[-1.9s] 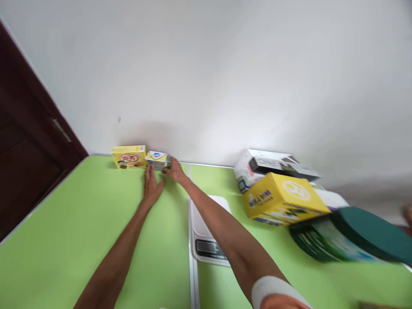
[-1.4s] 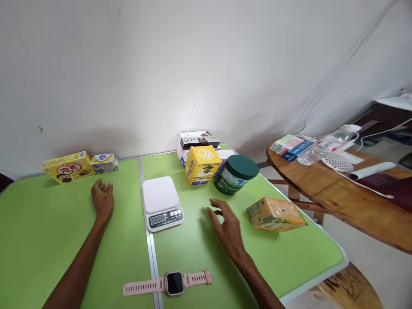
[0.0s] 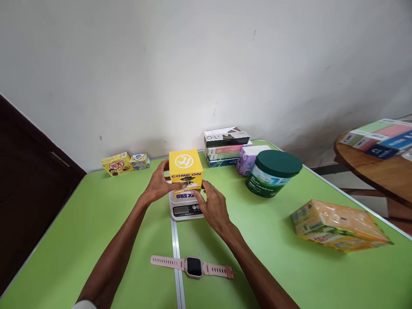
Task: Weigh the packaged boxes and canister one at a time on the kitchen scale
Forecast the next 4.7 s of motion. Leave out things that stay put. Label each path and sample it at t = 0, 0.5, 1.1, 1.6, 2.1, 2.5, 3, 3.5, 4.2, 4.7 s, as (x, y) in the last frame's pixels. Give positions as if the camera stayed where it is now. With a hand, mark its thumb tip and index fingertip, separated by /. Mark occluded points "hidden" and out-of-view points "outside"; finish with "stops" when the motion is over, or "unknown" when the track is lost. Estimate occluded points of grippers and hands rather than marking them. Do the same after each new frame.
yellow COME ON box: (185, 173) (183, 176) (183, 176) (184, 175) (127, 182) (103, 184) (101, 173) stops
green canister: (273, 173) (273, 173) (273, 173) (273, 173) (273, 173) (273, 173) (273, 173) (273, 173) (273, 172) (256, 180)
left hand: (186, 185)/(177, 163) (159, 183)/(159, 173) (155, 192)/(152, 182) (193, 187)/(167, 173) (140, 191)/(127, 189) (115, 190)/(106, 190) (112, 179)/(105, 179) unknown
right hand: (194, 188)/(194, 183) (215, 185)/(208, 181) (222, 186)/(216, 183) (196, 187)/(194, 175) (135, 192)/(139, 177) (107, 188)/(114, 179) (102, 178)/(111, 170) (149, 203)/(152, 188) (307, 178)/(280, 173) (280, 186)/(257, 177)

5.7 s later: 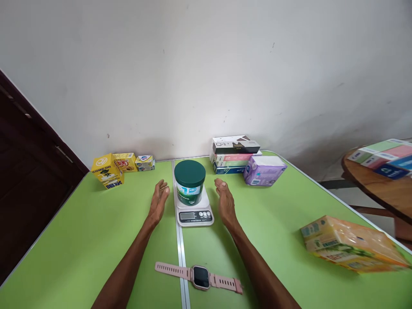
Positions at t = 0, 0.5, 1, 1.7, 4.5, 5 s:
green canister: (190, 181) (190, 181) (193, 182) (134, 174) (122, 171) (122, 171)
orange tissue pack: (353, 245) (353, 245) hidden hidden (192, 183) (192, 187)
left hand: (170, 191)/(164, 181) (161, 191)/(161, 188) (201, 206)/(176, 178) (143, 182)/(127, 176) (188, 188)/(182, 176) (170, 186)/(169, 181)
right hand: (222, 184)/(214, 180) (224, 190)/(216, 186) (210, 193)/(206, 181) (136, 176)/(143, 170) (210, 176)/(196, 173) (218, 180)/(209, 175)

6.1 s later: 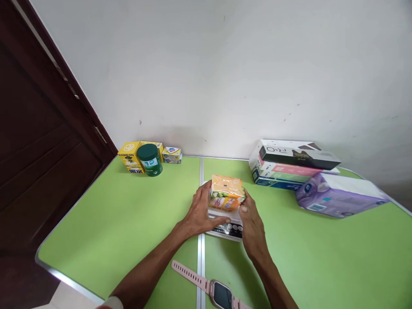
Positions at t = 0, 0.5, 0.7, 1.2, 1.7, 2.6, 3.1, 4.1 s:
orange tissue pack: (226, 192) (219, 185) (191, 170) (168, 162) stops
purple tissue pack: (340, 196) (340, 196) (340, 196) (340, 196) (340, 196) (299, 195) (242, 194) (222, 193)
left hand: (226, 218)/(210, 181) (215, 196)/(207, 174) (190, 178)/(183, 161) (176, 186)/(165, 172) (176, 181)/(170, 173) (319, 217)/(279, 179) (254, 217)/(233, 186) (191, 192)/(192, 185)
right hand: (241, 205)/(241, 188) (214, 192)/(224, 174) (188, 177)/(195, 163) (166, 168)/(172, 157) (234, 180)/(239, 168) (352, 207)/(308, 203) (273, 209)/(252, 194) (266, 205)/(251, 197)

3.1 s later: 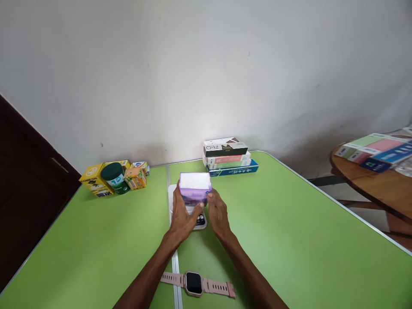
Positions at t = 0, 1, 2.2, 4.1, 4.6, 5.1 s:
purple tissue pack: (195, 188) (184, 192) (100, 203) (95, 198) stops
black and white R&O box: (226, 149) (226, 149) (226, 149) (233, 150) (251, 175) (255, 173)
pink toothpaste box: (227, 159) (227, 159) (227, 159) (233, 162) (251, 188) (252, 183)
light green toothpaste box: (228, 165) (228, 165) (228, 165) (236, 167) (253, 193) (253, 194)
blue toothpaste box: (232, 170) (232, 170) (232, 170) (237, 171) (254, 198) (253, 200)
white box with brown picture: (221, 142) (221, 142) (221, 142) (228, 141) (248, 161) (246, 165)
left hand: (202, 203)/(186, 183) (158, 198)/(160, 192) (109, 210)/(98, 208) (214, 150)/(219, 156) (224, 163)/(228, 168) (230, 175)/(223, 168)
right hand: (211, 192)/(201, 186) (213, 191)/(207, 189) (100, 208)/(106, 200) (250, 148)/(242, 157) (273, 174)/(261, 174) (287, 179)/(282, 169)

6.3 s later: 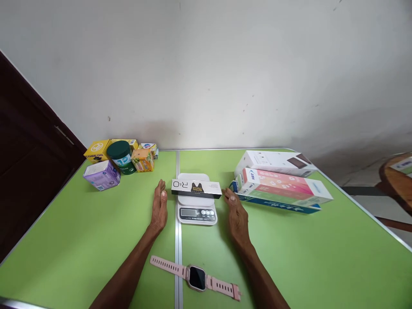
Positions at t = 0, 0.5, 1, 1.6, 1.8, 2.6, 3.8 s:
black and white R&O box: (196, 188) (196, 188) (153, 185) (122, 184) stops
pink toothpaste box: (283, 185) (283, 185) (283, 185) (283, 185) (283, 185) (283, 185) (193, 189)
left hand: (163, 191)/(162, 180) (171, 196)/(168, 180) (139, 193)/(133, 182) (119, 187)/(112, 182) (118, 188)/(109, 182) (183, 195)/(175, 179) (179, 202)/(168, 186)
right hand: (231, 196)/(225, 187) (226, 198)/(221, 187) (170, 193)/(176, 180) (133, 192)/(141, 179) (129, 191)/(137, 177) (312, 211)/(327, 199) (218, 198)/(217, 187)

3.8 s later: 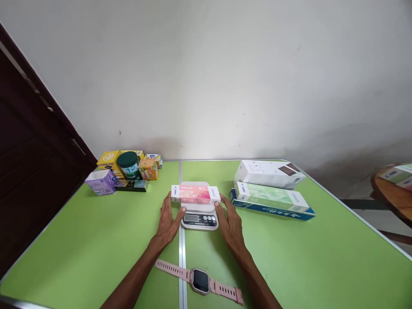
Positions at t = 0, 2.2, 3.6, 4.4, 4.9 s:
pink toothpaste box: (195, 194) (133, 182) (127, 181) stops
light green toothpaste box: (270, 197) (270, 197) (210, 188) (196, 194) (197, 195)
left hand: (183, 206)/(173, 192) (125, 190)/(119, 182) (200, 204)/(182, 183) (166, 199)/(165, 191) (180, 210)/(168, 192)

